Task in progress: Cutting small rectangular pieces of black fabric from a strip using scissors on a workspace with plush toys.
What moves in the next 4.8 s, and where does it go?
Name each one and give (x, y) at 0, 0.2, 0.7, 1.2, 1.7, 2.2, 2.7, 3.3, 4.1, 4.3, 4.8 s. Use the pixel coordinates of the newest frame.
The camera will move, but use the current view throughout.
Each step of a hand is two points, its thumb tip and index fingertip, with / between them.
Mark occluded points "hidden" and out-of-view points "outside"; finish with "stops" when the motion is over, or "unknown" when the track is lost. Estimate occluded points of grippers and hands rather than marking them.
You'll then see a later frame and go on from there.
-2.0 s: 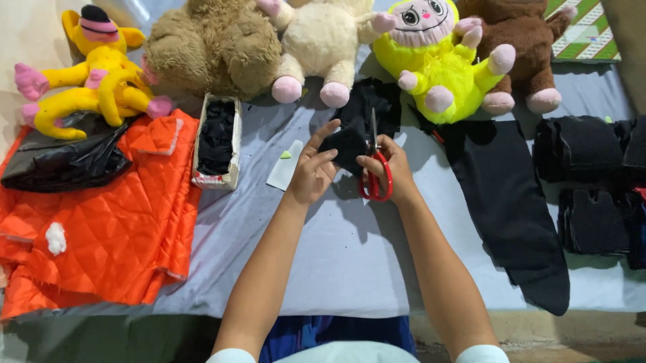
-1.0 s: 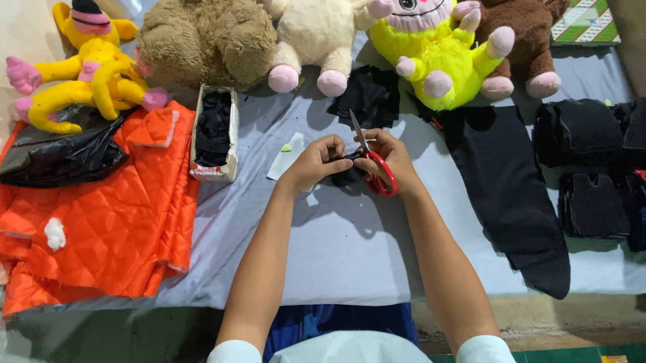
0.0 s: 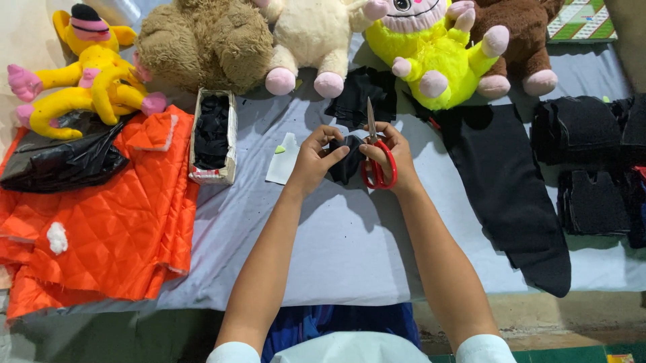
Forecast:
red-handled scissors: (376, 147) (375, 148) (369, 147) (358, 164) (352, 169) (353, 168) (351, 167) (357, 167) stops
small black fabric piece: (346, 160) (346, 162) (340, 157) (319, 134) (320, 136) (322, 135) (319, 134) (311, 133) (318, 145) stops
left hand: (348, 148)/(342, 141) (345, 140)/(353, 136) (349, 146)/(349, 130) (324, 129)/(316, 107) (333, 137)/(319, 104) (336, 137)/(320, 104) (333, 136)/(316, 103) (326, 136)/(310, 101) (334, 152)/(328, 115) stops
right hand: (362, 147)/(366, 127) (358, 149)/(364, 128) (355, 147)/(360, 126) (344, 167)/(341, 142) (336, 173)/(333, 143) (333, 168)/(334, 140) (333, 168)/(335, 143) (341, 166)/(339, 144) (340, 178)/(334, 159) stops

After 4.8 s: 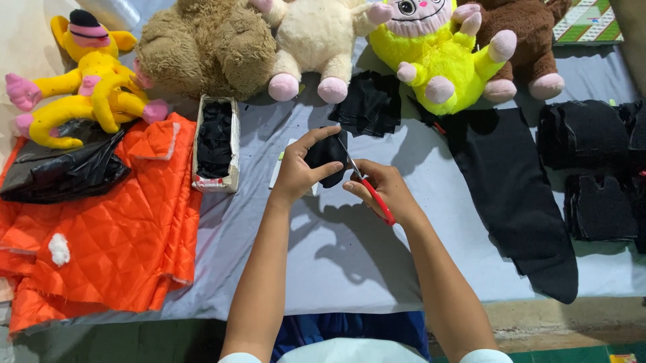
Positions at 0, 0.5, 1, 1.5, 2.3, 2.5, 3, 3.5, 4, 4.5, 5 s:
red-handled scissors: (362, 180) (363, 180) (362, 179) (361, 183) (369, 178) (364, 181) (365, 180) (366, 178) (368, 178) (369, 179) (400, 150)
small black fabric piece: (327, 158) (327, 156) (326, 155) (323, 153) (320, 150) (326, 155) (333, 162) (340, 162) (342, 162) (341, 163) (346, 199)
left hand: (344, 165)/(338, 127) (345, 165)/(335, 121) (345, 165)/(334, 121) (341, 162)/(328, 117) (327, 159)/(325, 121) (340, 165)/(337, 121) (353, 172)/(342, 123) (364, 175)/(351, 122) (366, 177)/(351, 121) (363, 178)/(349, 121) (355, 178)/(354, 141)
right hand: (344, 186)/(340, 169) (346, 182)/(341, 167) (345, 181)/(341, 167) (346, 187)/(338, 178) (350, 180)/(348, 166) (348, 184)/(344, 183) (347, 185)/(345, 182) (349, 182)/(347, 174) (351, 176)/(348, 169) (351, 175)/(348, 167) (382, 144)/(394, 127)

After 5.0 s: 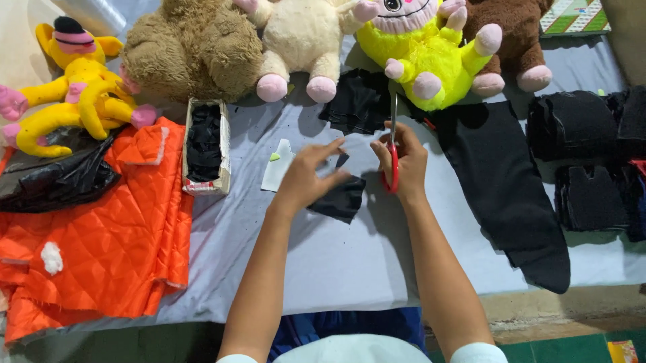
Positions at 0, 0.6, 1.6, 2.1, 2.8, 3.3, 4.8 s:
red-handled scissors: (392, 146) (394, 141) (386, 146) (381, 150) (375, 148) (366, 154) (340, 177)
small black fabric piece: (340, 199) (340, 199) (342, 194) (338, 162) (327, 141) (340, 149) (286, 126)
left hand: (348, 175)/(345, 138) (329, 149)/(331, 148) (344, 171)/(338, 166) (321, 143)/(321, 130) (321, 148)/(325, 123) (332, 152)/(331, 122) (303, 137)/(268, 99)
right hand: (374, 141)/(386, 123) (380, 136)/(381, 129) (364, 146)/(369, 139) (367, 144)/(366, 142) (359, 145)/(364, 138) (353, 152)/(357, 145) (331, 179)/(323, 183)

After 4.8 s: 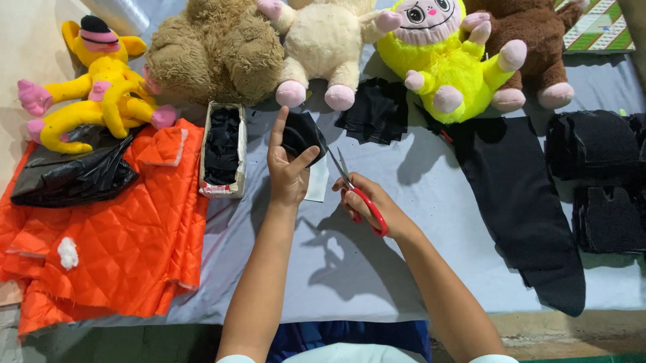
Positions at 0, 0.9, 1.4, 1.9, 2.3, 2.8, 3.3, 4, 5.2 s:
red-handled scissors: (353, 189) (354, 187) (354, 186) (355, 187) (355, 187) (375, 164) (374, 158) (375, 158) (381, 155)
small black fabric piece: (303, 137) (314, 137) (314, 137) (313, 136) (313, 137) (323, 142) (345, 169) (348, 173) (349, 166)
left hand: (318, 147)/(284, 108) (332, 152)/(295, 107) (330, 151)/(291, 107) (330, 152)/(291, 107) (331, 151)/(290, 106) (343, 160)/(304, 110) (355, 158)/(349, 133) (337, 150)/(347, 139) (350, 158)/(347, 135)
right hand: (345, 191)/(336, 194) (339, 193)/(338, 185) (339, 193)/(339, 184) (340, 195)/(340, 187) (340, 195)/(341, 189) (358, 161)/(359, 158) (357, 172)/(361, 152) (357, 169)/(362, 150) (359, 164)/(366, 147)

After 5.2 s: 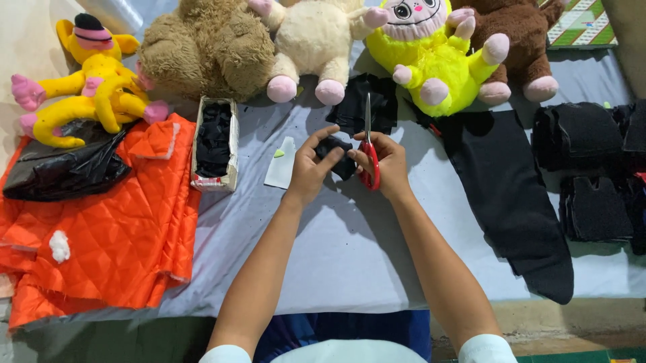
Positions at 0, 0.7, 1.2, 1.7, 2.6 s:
red-handled scissors: (368, 145) (350, 176) (346, 167) stops
small black fabric piece: (337, 157) (303, 136) (315, 138) stops
left hand: (339, 149)/(335, 126) (316, 142)/(288, 105) (332, 151)/(304, 109) (331, 149)/(301, 107) (329, 149)/(299, 106)
right hand: (348, 154)/(354, 138) (339, 180)/(342, 193) (333, 172)/(331, 174) stops

